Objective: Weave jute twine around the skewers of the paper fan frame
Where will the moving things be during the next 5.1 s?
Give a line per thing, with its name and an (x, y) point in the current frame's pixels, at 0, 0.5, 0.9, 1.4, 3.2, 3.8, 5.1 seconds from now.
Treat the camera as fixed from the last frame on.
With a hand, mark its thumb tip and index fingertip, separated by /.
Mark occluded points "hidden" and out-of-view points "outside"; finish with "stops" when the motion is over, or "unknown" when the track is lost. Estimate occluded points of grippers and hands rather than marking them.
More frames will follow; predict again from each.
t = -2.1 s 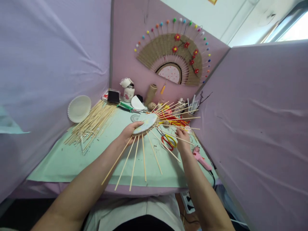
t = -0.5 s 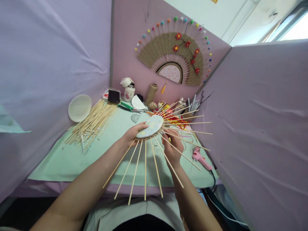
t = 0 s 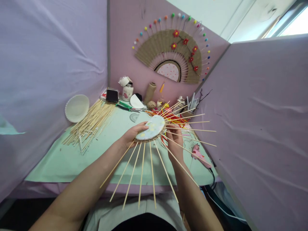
jute twine: (167, 130) (165, 132) (165, 132) (170, 132) (168, 129) (175, 126) (168, 132)
right hand: (167, 130)/(168, 126) (166, 129)/(166, 134) (166, 129)/(166, 134) (170, 131)/(170, 133) (163, 123)/(164, 123) (176, 125)/(177, 124) (165, 132)/(165, 132)

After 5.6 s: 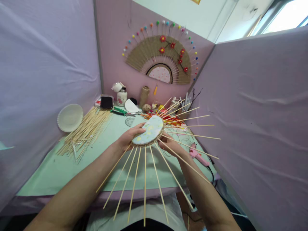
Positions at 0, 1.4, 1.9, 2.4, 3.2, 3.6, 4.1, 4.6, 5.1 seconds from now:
half-round fan frame with skewers: (149, 131) (146, 143) (146, 144) (147, 146) (147, 148) (147, 148) (149, 153) (146, 140) (145, 140)
jute twine: (161, 139) (170, 130) (158, 125) (173, 126) (183, 128) (181, 130) (159, 128) stops
left hand: (147, 131)/(151, 123) (144, 142)/(149, 136) (143, 144)/(149, 136) (144, 147)/(150, 138) (145, 148)/(151, 140) (146, 147)/(150, 139) (145, 153)/(152, 142) (143, 141)/(147, 132) (142, 140)/(148, 132)
right hand: (156, 143)/(153, 134) (169, 128)/(172, 128) (153, 120)/(157, 121) (174, 121)/(175, 121) (192, 120)/(193, 118) (188, 121)/(190, 121) (154, 123)/(155, 125) (152, 132)/(155, 133) (160, 126)/(159, 124)

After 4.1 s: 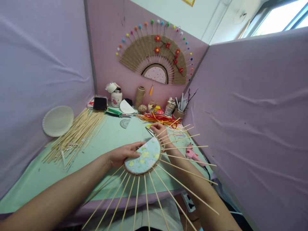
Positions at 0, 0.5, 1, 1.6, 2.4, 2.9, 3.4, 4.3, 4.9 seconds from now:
half-round fan frame with skewers: (144, 157) (141, 143) (141, 143) (142, 146) (143, 149) (145, 150) (142, 155) (143, 161) (143, 162)
jute twine: (155, 130) (156, 132) (156, 130) (157, 130) (156, 132) (158, 134) (153, 134) (156, 134) (170, 123)
left hand: (141, 157)/(148, 145) (138, 145)/(143, 134) (137, 144)/(143, 134) (138, 147)/(145, 136) (139, 150)/(146, 138) (143, 150)/(144, 137) (154, 134)/(149, 135) (149, 139)/(154, 138) (149, 140)/(154, 138)
right hand: (150, 125)/(151, 127) (148, 134)/(151, 135) (156, 128)/(155, 126) (154, 129)/(153, 126) (148, 133)/(146, 131) (153, 132)/(148, 137) (151, 133)/(148, 134) (154, 133)/(155, 132) (179, 111)/(180, 108)

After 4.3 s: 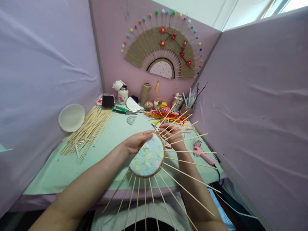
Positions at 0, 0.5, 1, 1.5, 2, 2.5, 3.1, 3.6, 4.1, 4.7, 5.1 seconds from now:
half-round fan frame with skewers: (148, 156) (148, 157) (148, 157) (152, 157) (151, 156) (150, 156) (150, 155) (143, 138) (143, 139) (147, 143) (147, 148)
jute twine: (161, 130) (176, 119) (159, 124) (158, 126) (156, 127) (173, 128) (179, 126) (171, 134) (162, 128) (156, 124) (157, 127)
left hand: (154, 135)/(159, 134) (154, 135)/(159, 134) (154, 135)/(159, 136) (160, 137)/(160, 130) (160, 136)/(157, 134) (160, 136)/(159, 133) (160, 135)/(159, 133) (144, 119)/(143, 114) (143, 119)/(143, 117) (147, 124)/(148, 118) (148, 127)/(151, 122)
right hand: (159, 129)/(160, 128) (185, 106)/(187, 103) (159, 122)/(158, 118) unknown

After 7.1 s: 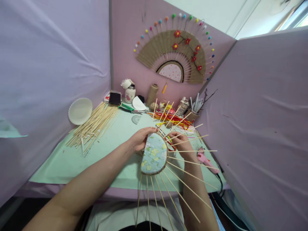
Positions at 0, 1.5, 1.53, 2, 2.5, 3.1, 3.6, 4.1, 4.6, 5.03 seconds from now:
jute twine: (167, 135) (181, 130) (181, 132) (170, 156) (165, 139) (167, 141) (183, 147) (189, 133) stops
left hand: (158, 131)/(159, 131) (156, 130)/(158, 131) (156, 130)/(158, 131) (154, 130)/(159, 130) (155, 130)/(159, 131) (161, 139)/(163, 135) stops
right hand: (169, 135)/(169, 135) (191, 122)/(196, 126) (190, 124)/(196, 128) (170, 162)/(170, 163) (168, 141)/(166, 138) (166, 144)/(166, 141) (185, 142)/(188, 147) (204, 124)/(203, 125) (201, 121)/(203, 127) (207, 125)/(206, 130)

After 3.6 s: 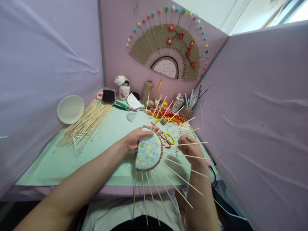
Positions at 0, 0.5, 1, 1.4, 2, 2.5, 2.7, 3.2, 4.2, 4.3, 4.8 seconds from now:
half-round fan frame with skewers: (148, 149) (149, 149) (149, 149) (148, 149) (142, 135) (143, 137) (144, 138) (144, 140) (145, 142) (144, 140) (144, 137)
jute twine: (177, 142) (182, 128) (182, 128) (183, 129) (164, 142) (160, 144) (162, 144) (176, 144) (183, 147) (179, 149) (161, 153)
left hand: (155, 134)/(158, 129) (154, 134)/(158, 128) (154, 135)/(157, 129) (154, 134)/(157, 130) (139, 116)/(142, 111) (138, 119)/(145, 113) (138, 119)/(146, 115) (141, 123)/(147, 117) (144, 124)/(148, 118) (141, 121)/(147, 115) (138, 117)/(145, 113)
right hand: (179, 138)/(182, 142) (196, 119)/(195, 120) (194, 116)/(196, 122) (199, 120)/(199, 125) (166, 144)/(169, 147) (161, 147)/(164, 150) (164, 145)/(167, 150) (186, 135)/(189, 143) (198, 135)/(198, 137) (189, 138)/(190, 141) (162, 161)/(164, 164)

